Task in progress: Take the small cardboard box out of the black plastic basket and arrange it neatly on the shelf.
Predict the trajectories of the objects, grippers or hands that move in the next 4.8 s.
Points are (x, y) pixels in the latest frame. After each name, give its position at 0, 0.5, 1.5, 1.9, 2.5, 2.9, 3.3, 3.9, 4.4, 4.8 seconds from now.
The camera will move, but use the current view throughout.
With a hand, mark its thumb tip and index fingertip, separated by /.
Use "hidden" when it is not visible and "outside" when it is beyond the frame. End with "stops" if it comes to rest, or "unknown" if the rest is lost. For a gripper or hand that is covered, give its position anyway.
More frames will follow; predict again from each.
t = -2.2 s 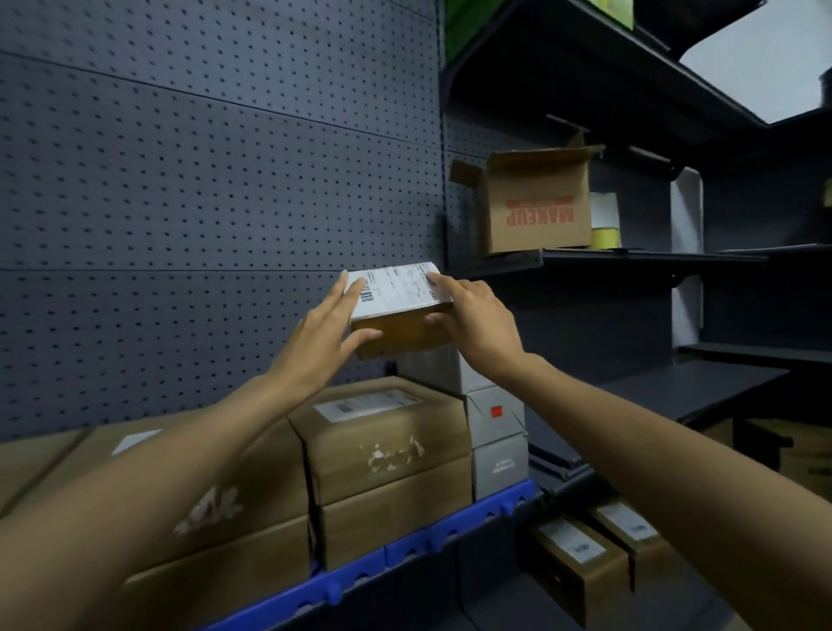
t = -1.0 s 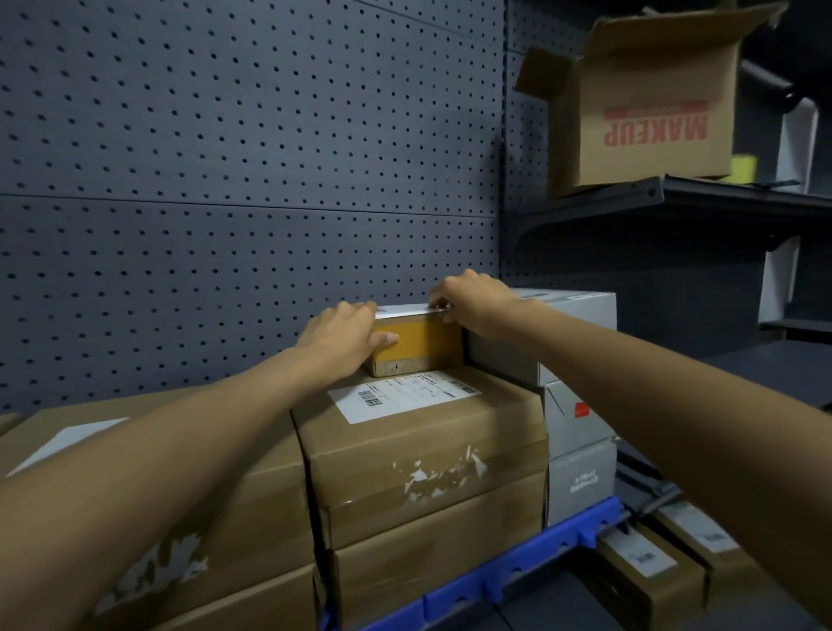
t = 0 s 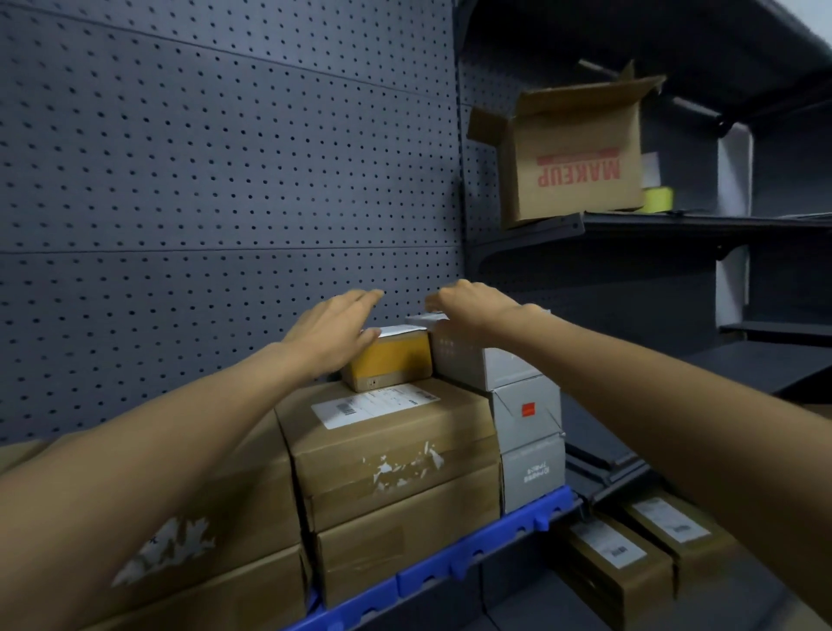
small brown labeled cardboard box: hidden hidden outside outside outside outside outside (719, 531) (554, 336) (384, 298)
left hand: (380, 323)/(381, 282) (553, 337)/(556, 289) outside outside outside outside outside (690, 571)/(644, 473) (547, 384)/(491, 285) (349, 340)/(315, 248)
right hand: (434, 320)/(433, 308) (605, 343)/(597, 318) outside outside outside outside outside (774, 579)/(772, 492) (613, 369)/(618, 282) (422, 326)/(430, 255)

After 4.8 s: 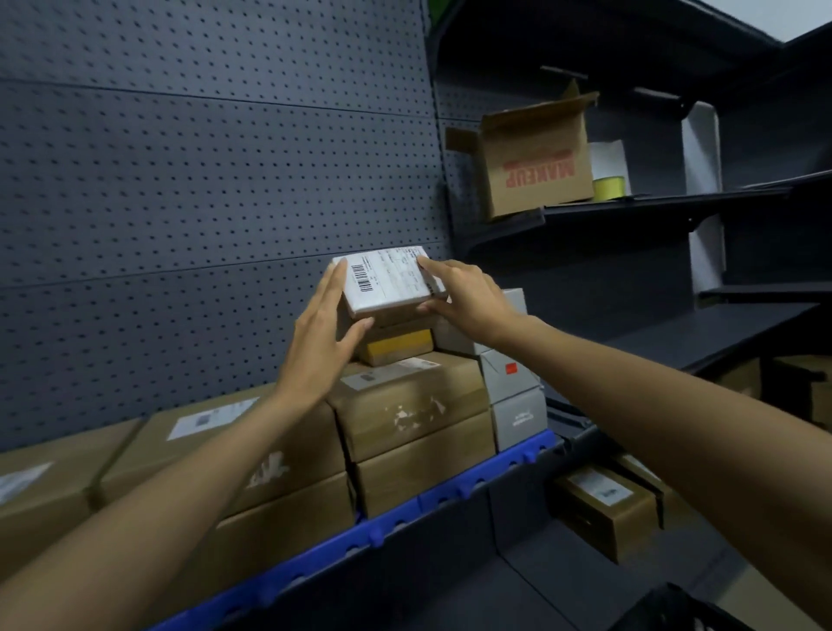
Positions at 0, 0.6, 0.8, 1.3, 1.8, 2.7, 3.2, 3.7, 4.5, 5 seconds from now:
small brown labeled cardboard box: (389, 289) (304, 327) (306, 336) (326, 354) stops
left hand: (368, 318)/(340, 257) (287, 339)/(277, 301) (288, 342)/(280, 312) (306, 352)/(296, 334) (312, 353)/(297, 327) (462, 320)/(463, 288) (624, 405)/(623, 370) (676, 586)/(674, 550) outside outside
right hand: (418, 306)/(420, 254) (329, 329)/(332, 296) (326, 334)/(331, 304) (344, 343)/(344, 320) (363, 346)/(351, 323) (514, 316)/(507, 291) (663, 411)/(654, 385) (714, 595)/(709, 571) outside outside

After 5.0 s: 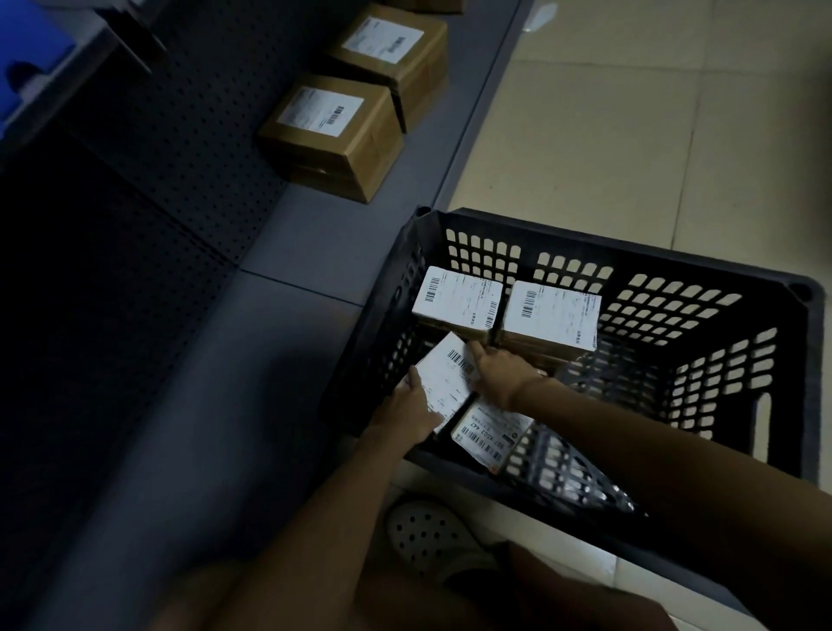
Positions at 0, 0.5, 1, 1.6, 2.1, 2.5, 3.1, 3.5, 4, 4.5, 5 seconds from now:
small brown labeled cardboard box: (442, 380) (438, 357) (422, 325) hidden hidden hidden hidden hidden hidden hidden hidden
left hand: (443, 414)/(411, 361) (427, 393)/(401, 330) (398, 369)/(360, 291) unknown
right hand: (476, 377)/(472, 347) (478, 372)/(480, 331) (468, 355)/(480, 290) unknown

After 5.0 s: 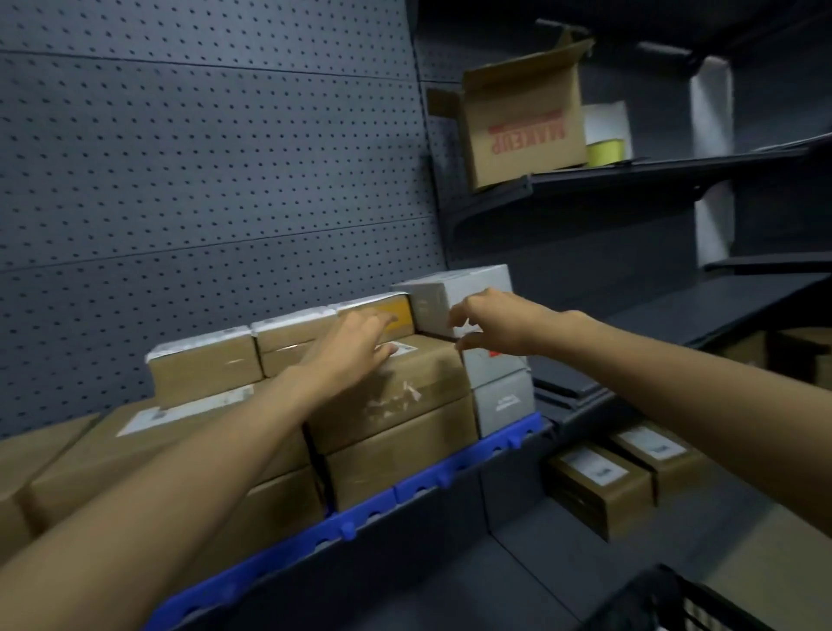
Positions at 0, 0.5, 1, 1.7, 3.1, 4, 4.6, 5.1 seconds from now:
small brown box with orange-marked label: outside outside outside outside outside (559, 344) (165, 272) outside
left hand: (397, 342)/(396, 311) (584, 423)/(582, 394) (679, 580)/(676, 546) outside outside/(650, 581) (501, 359)/(482, 282) (211, 304)/(141, 219) (6, 351)/outside
right hand: (455, 344)/(453, 325) (644, 442)/(637, 422) (717, 602)/(709, 581) outside outside (558, 369)/(626, 302) (251, 288)/(302, 219) (66, 324)/(98, 281)

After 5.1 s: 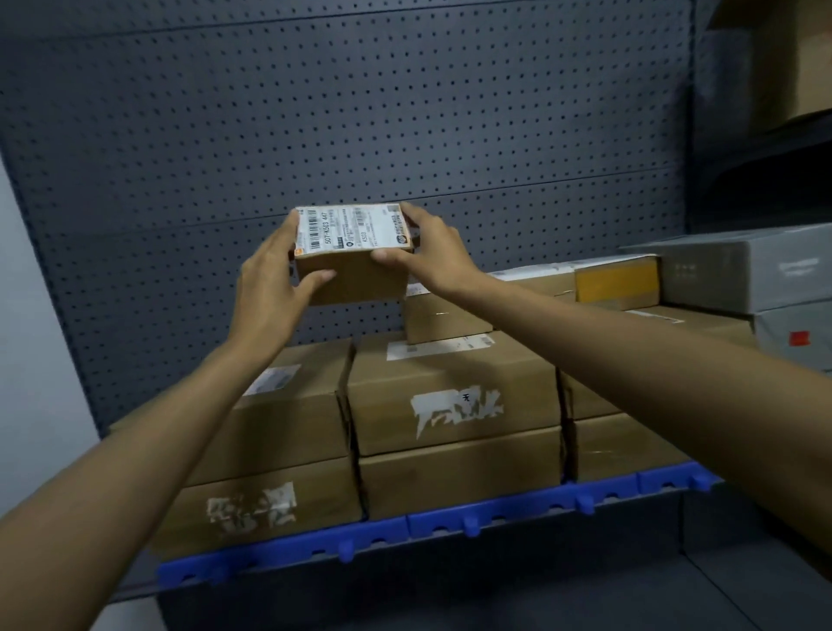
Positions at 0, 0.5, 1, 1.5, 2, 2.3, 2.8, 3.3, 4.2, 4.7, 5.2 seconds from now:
small brown box with orange-marked label: (352, 250) (344, 299) (359, 317) stops
left hand: (330, 272)/(294, 208) (326, 303)/(300, 265) (336, 314)/(317, 286) (336, 313)/(321, 286) (393, 297)/(386, 262) (487, 292)/(495, 260) (773, 340)/(794, 306) outside outside outside outside
right hand: (373, 253)/(390, 217) (361, 288)/(382, 263) (381, 294)/(388, 282) (383, 300)/(388, 285) (467, 297)/(468, 275) (600, 301)/(592, 273) outside outside outside outside outside

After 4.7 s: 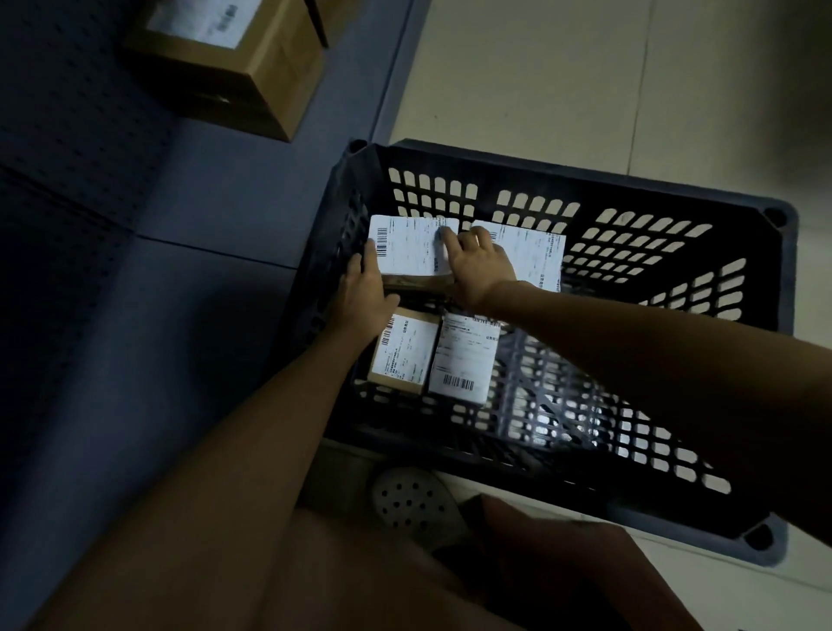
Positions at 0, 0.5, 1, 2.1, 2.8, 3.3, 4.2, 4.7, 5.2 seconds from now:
left hand: (392, 299)/(372, 237) (396, 295)/(378, 268) (394, 299)/(365, 240) unknown
right hand: (448, 291)/(447, 227) (434, 292)/(448, 218) (438, 293)/(465, 219) unknown

